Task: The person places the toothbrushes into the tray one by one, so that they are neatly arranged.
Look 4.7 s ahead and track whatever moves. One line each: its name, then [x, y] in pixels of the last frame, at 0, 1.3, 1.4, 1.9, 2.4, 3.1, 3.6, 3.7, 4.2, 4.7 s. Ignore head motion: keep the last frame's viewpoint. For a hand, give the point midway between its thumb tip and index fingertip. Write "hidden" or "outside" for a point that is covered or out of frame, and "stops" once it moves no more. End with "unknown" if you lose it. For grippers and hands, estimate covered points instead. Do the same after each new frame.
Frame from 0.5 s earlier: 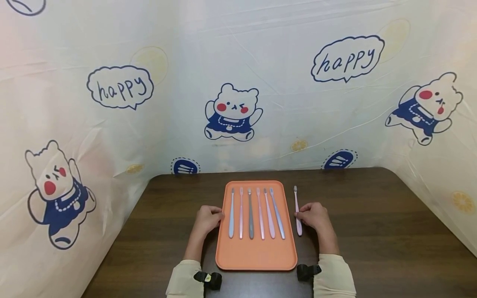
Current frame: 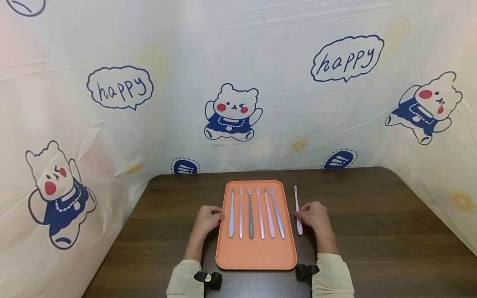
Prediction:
light pink toothbrush: [298, 211] [300, 211] [300, 210] [301, 208] [300, 208] [296, 207] [293, 206] [292, 206] [288, 206] [287, 206]
right hand: [292, 216] [293, 215] [293, 215] [295, 212] [294, 212] [290, 210] [287, 210] [286, 209] [283, 209] [281, 210]

